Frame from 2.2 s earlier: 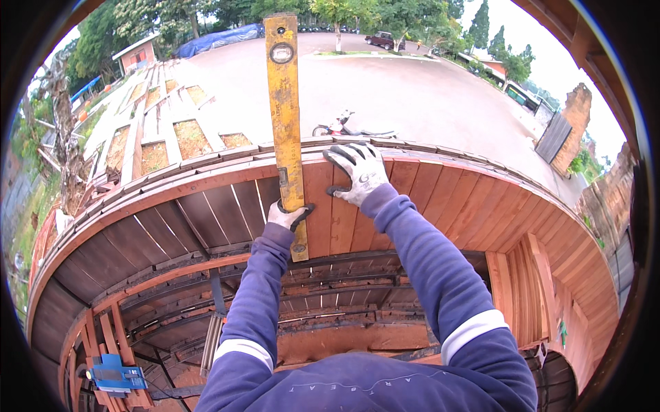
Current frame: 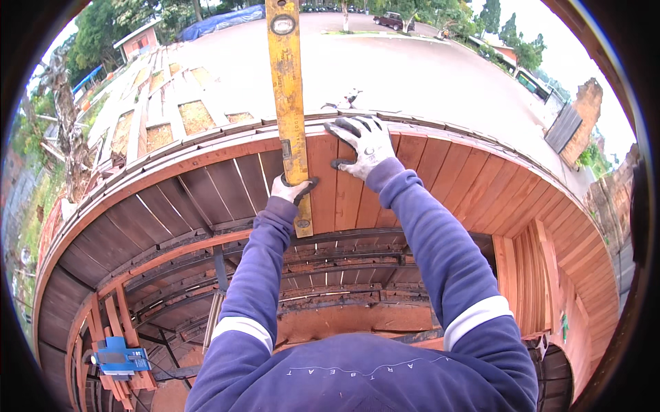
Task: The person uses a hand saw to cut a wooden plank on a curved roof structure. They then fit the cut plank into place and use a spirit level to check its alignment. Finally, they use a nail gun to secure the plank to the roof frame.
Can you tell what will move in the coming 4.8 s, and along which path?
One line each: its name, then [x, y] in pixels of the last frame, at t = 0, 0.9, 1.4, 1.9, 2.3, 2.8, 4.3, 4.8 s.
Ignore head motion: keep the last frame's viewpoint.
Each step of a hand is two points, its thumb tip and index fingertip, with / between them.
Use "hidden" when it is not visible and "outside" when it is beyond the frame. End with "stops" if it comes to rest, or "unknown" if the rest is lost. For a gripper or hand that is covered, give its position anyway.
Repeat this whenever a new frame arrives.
yellow spirit level: [291, 113] [292, 123] [289, 141] outside stops
wide reddish wooden plank: [323, 185] [332, 202] [406, 250] [284, 340] outside [163, 409] [158, 406] [174, 377]
blue electric planer: [121, 358] [121, 358] [121, 358] [121, 358] [121, 358] [120, 360] [214, 356] [300, 365]
left hand: [310, 180]/[306, 174] [302, 183]/[292, 175] [300, 209]/[287, 194] [295, 356]/[283, 340] outside/[179, 411] outside/[155, 408] [140, 407]/[140, 397] [149, 376]/[155, 360]
right hand: [335, 163]/[330, 125] [348, 184]/[348, 156] [448, 235]/[463, 204] [314, 288]/[296, 253] [213, 355]/[189, 343] [121, 351]/[104, 329] [283, 369]/[248, 343] [382, 374]/[384, 320]

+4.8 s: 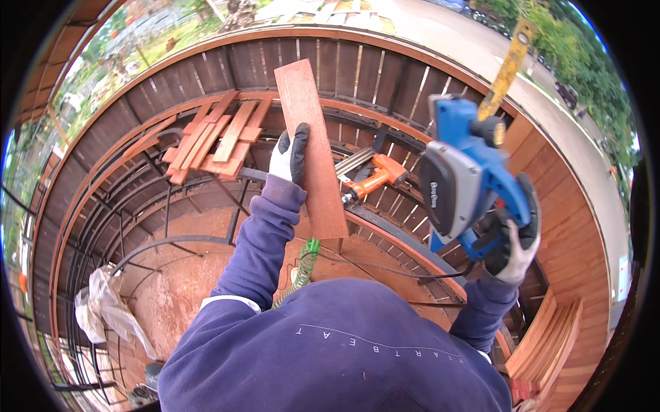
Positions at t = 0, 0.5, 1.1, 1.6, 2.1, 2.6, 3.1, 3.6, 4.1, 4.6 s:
wide reddish wooden plank: [313, 149] [418, 126] [457, 157] [453, 159] [445, 175] [447, 151] [444, 175] [440, 193] [435, 203] [426, 210]
blue electric planer: [466, 177] [467, 249] [441, 272] [443, 269] [444, 264] [441, 262] [444, 262] [447, 258] [455, 248] [470, 224]
left hand: [301, 126]/[308, 129] [423, 93]/[421, 99] [468, 124]/[459, 128] [461, 131]/[452, 133] [456, 145]/[451, 148] [455, 121]/[448, 125] [456, 146]/[450, 150] [448, 167]/[443, 164] [441, 180]/[434, 179] [430, 195]/[429, 194]
right hand: [511, 215]/[524, 184] [509, 273]/[510, 251] [478, 290]/[476, 268] [477, 284]/[474, 262] [479, 281]/[475, 259] [476, 279]/[472, 257] [478, 276]/[475, 255] [482, 276]/[474, 254] [489, 272]/[479, 246] [507, 253]/[502, 223]

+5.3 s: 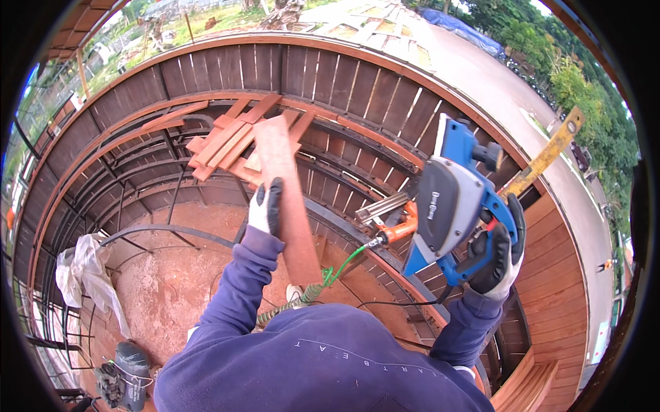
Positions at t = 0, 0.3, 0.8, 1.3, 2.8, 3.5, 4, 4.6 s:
wide reddish wooden plank: [289, 201] [229, 223] [208, 226] [250, 167] [222, 133] [219, 145] [192, 166] [246, 162]
blue electric planer: [454, 202] [329, 162] [292, 151] [382, 170] [333, 177] [274, 161] [253, 159] [270, 148]
left hand: [279, 183]/[281, 183] [212, 209]/[217, 209] [198, 222]/[200, 216] [267, 173]/[245, 157] [230, 145]/[236, 123] [232, 149]/[219, 131] [207, 163]/[186, 155] [228, 151]/[274, 140]
right hand: [504, 224]/[511, 197] [356, 154]/[364, 125] [310, 132]/[325, 115] [408, 166]/[432, 152] [350, 169]/[372, 150] [284, 140]/[301, 129] [258, 135]/[275, 121] [292, 207]/[297, 182]

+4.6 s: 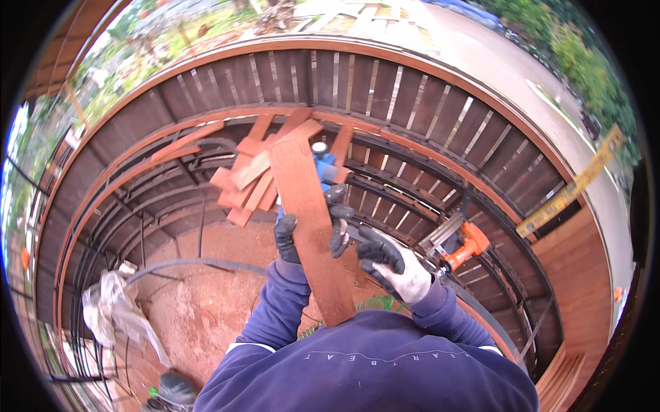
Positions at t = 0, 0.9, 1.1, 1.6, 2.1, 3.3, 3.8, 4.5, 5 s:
yellow spirit level: [573, 188] [573, 188] [573, 188] [573, 188] [565, 163] [566, 164] stops
wide reddish wooden plank: [312, 227] [545, 268] [551, 269] [552, 261] [573, 260] [561, 223] stops
left hand: [290, 220]/[338, 189] [547, 268]/[547, 257] [551, 273]/[551, 262] [535, 255]/[541, 247] [531, 204]/[534, 187] [530, 212]/[536, 201] [530, 209]/[535, 198] [534, 214]/[534, 205] [548, 205]/[545, 190]
right hand: [369, 267]/[366, 232] [537, 329]/[539, 317] [575, 301]/[587, 284] [569, 270]/[578, 252] [577, 264]/[584, 247] [573, 213]/[579, 199] [575, 208]/[577, 191] [575, 208]/[578, 192] [579, 210]/[581, 196]

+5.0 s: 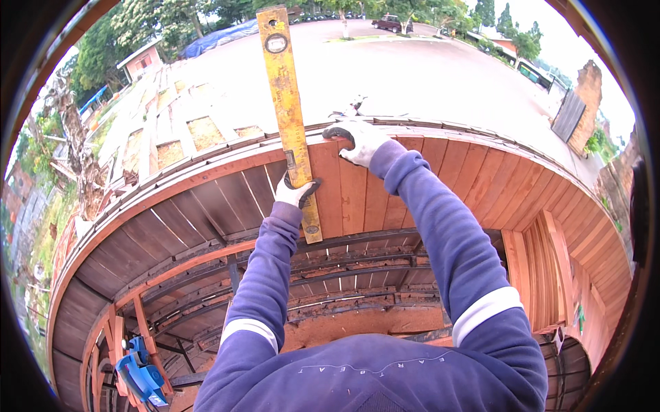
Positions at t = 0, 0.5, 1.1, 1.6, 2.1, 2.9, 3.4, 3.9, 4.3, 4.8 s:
right hand: [343, 151]/[331, 133] [338, 152]/[333, 137] [337, 156]/[332, 137] [340, 152]/[334, 136] [340, 149]/[333, 135] [339, 147]/[334, 135] [342, 148]/[336, 135] [348, 145]/[338, 139] [349, 145]/[339, 137] [348, 148]/[345, 140]

